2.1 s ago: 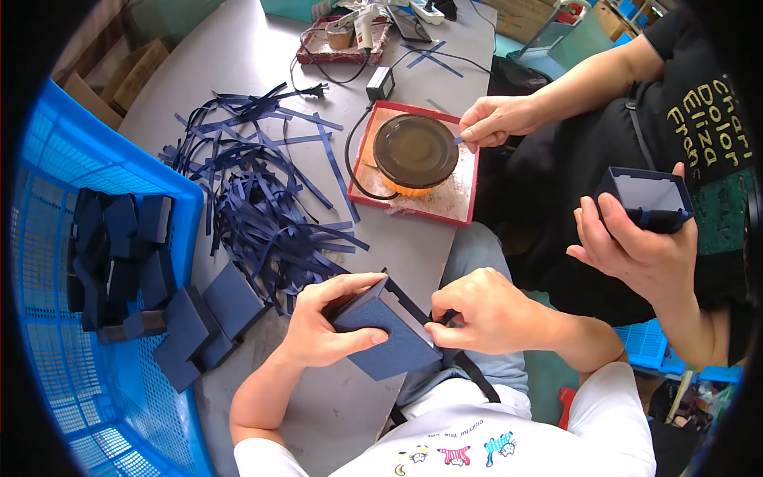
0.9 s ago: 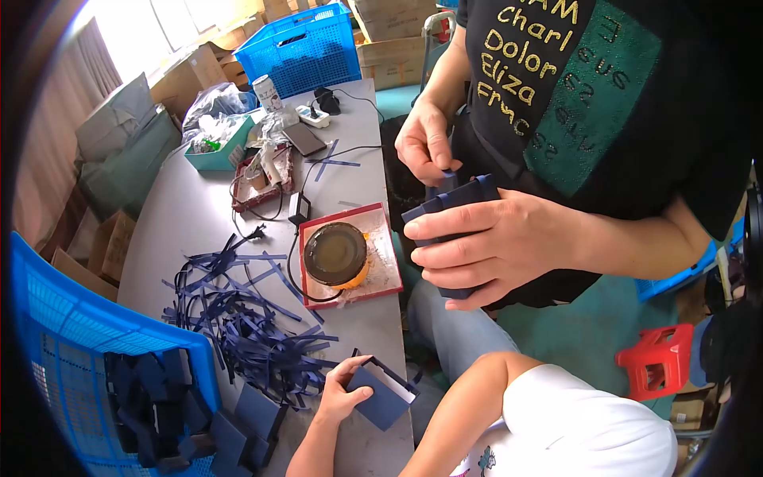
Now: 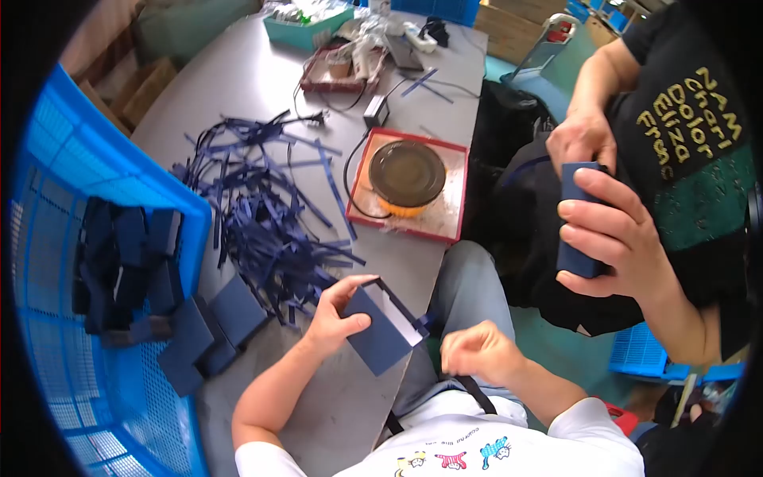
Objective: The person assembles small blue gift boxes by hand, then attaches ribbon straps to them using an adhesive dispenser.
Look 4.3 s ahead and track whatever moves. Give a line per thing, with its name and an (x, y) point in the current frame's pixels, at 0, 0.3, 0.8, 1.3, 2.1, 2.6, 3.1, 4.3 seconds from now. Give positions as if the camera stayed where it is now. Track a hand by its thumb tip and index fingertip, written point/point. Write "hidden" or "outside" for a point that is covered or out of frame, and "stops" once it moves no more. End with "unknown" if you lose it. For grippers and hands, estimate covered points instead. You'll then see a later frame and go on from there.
navy gift box: (381, 327) (389, 332) (378, 321) (404, 310) (422, 300) (392, 327) (395, 346) (381, 443)
navy ribbon strap: (427, 321) (441, 304) (462, 277) (466, 249) (465, 251) (458, 300) (434, 305) (345, 440)
left hand: (377, 321)/(381, 278) (383, 328)/(384, 282) (379, 319)/(379, 278) (408, 308)/(406, 271) (426, 297)/(426, 263) (392, 327)/(392, 284) (399, 355)/(396, 303) (399, 430)/(422, 375)
right hand: (454, 364)/(448, 371) (459, 286)/(440, 296) (511, 210)/(494, 204) (467, 183)/(464, 196) (449, 182)/(454, 193) (431, 268)/(439, 276) (418, 317)/(428, 317) (421, 432)/(425, 420)

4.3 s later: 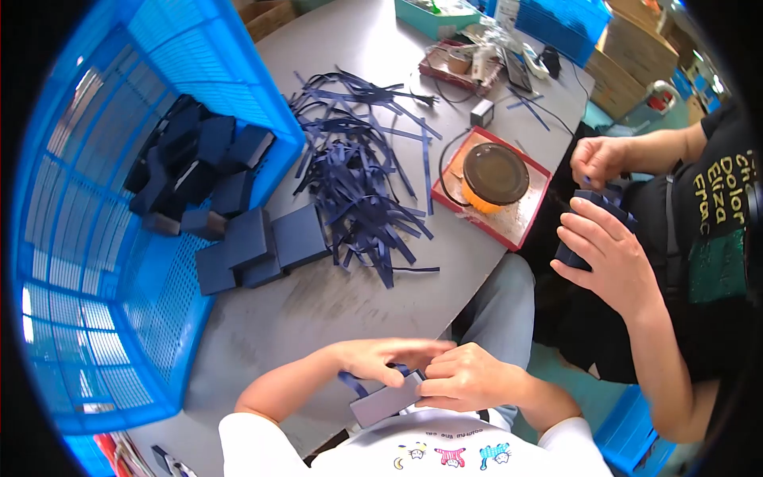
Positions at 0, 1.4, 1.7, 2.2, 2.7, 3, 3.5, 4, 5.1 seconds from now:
navy gift box: (386, 397) (429, 385) (434, 362) (458, 323) (458, 322) (458, 322) (448, 287) (442, 288) (448, 275)
navy ribbon strap: (354, 382) (415, 374) (416, 350) (445, 309) (446, 307) (446, 308) (432, 275) (425, 276) (427, 267)
navy ribbon strap: hidden (462, 323) (501, 305) (535, 246) (534, 226) (532, 231) (498, 254) (496, 299) (504, 263)
left hand: (411, 388)/(448, 350) (432, 371)/(452, 355) (436, 354)/(458, 331) (460, 313)/(479, 295) (454, 318)/(480, 296) (454, 319)/(480, 297) (446, 279)/(459, 250) (439, 290)/(457, 249) (445, 265)/(453, 234)
right hand: (427, 401)/(436, 390) (492, 294)/(482, 298) (522, 271)/(508, 256) (543, 201)/(538, 214) (533, 183)/(534, 197) (530, 188)/(530, 199) (513, 262)/(519, 270) (485, 304)/(494, 309) (517, 259)/(506, 264)

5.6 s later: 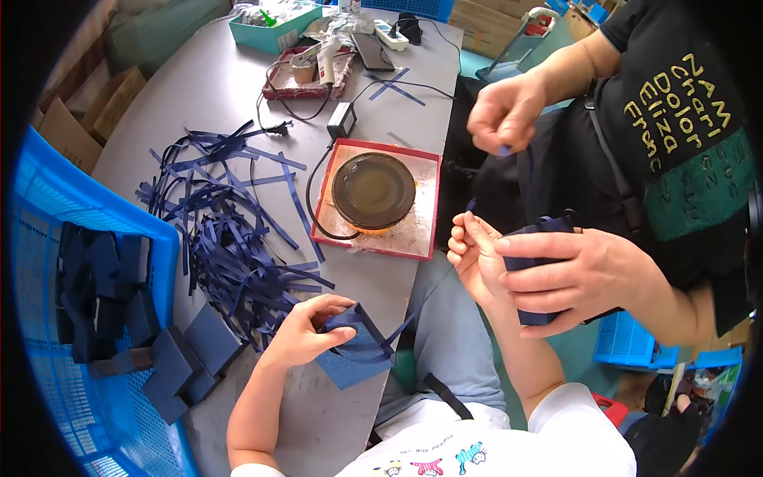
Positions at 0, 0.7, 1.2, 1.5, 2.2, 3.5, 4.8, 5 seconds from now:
navy gift box: (354, 348) (370, 340) (370, 339) (366, 343) (364, 370) (346, 388) outside outside
navy ribbon strap: (339, 330) (352, 329) (352, 329) (345, 329) (344, 359) (314, 378) outside outside
navy ribbon strap: (428, 293) (427, 272) (427, 275) (435, 301) (407, 373) (396, 330) (379, 468) outside
left hand: (355, 334)/(355, 303) (372, 332)/(368, 302) (370, 331)/(368, 302) (364, 333)/(364, 300) (364, 368)/(370, 325) (333, 376)/(344, 336) outside outside
right hand: (473, 214)/(460, 220) (417, 201)/(420, 217) (418, 206)/(425, 221) (418, 248)/(432, 264) (387, 341)/(400, 346) (453, 267)/(428, 290) (346, 363)/(327, 350) (331, 355)/(318, 345)

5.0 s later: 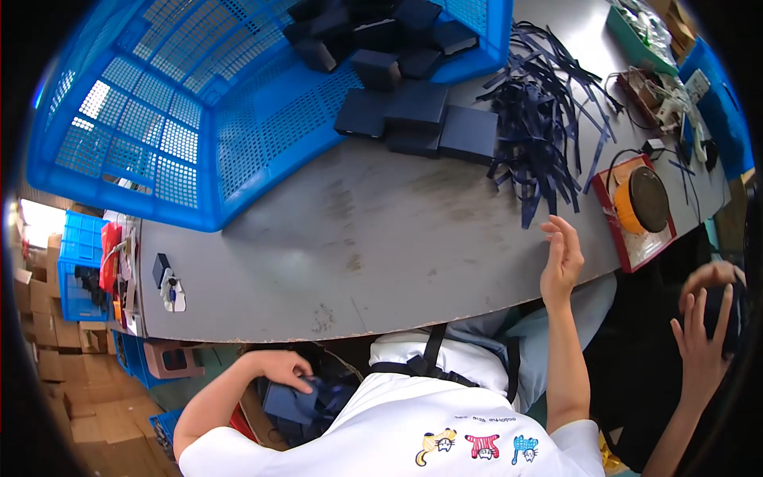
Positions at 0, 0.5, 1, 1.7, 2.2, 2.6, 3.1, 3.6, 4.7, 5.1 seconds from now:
navy gift box: (362, 114) (362, 114) (376, 116) (437, 291) (498, 310) (509, 329) (559, 292) (561, 286) (560, 270) (567, 272)
navy ribbon strap: hidden hidden hidden (533, 202) (516, 239) (562, 266) (637, 258) (655, 247) (635, 283) (635, 299)
left hand: (312, 393)/(311, 380) (375, 264)/(382, 229) (368, 137)/(369, 99) (434, 268)/(469, 251) (495, 299)/(534, 271) (507, 324)/(547, 301) (554, 286)/(589, 270) (553, 275)/(587, 265) (575, 251)/(589, 237) (586, 256)/(597, 233)
right hand: (562, 231)/(557, 217) (553, 237)/(556, 238) (566, 233)/(560, 249) (542, 204)/(546, 199) (549, 279)/(532, 277) (579, 254)/(568, 254) (653, 252)/(645, 251) (670, 231)/(663, 238) (663, 262)/(661, 271) (623, 296)/(621, 305)

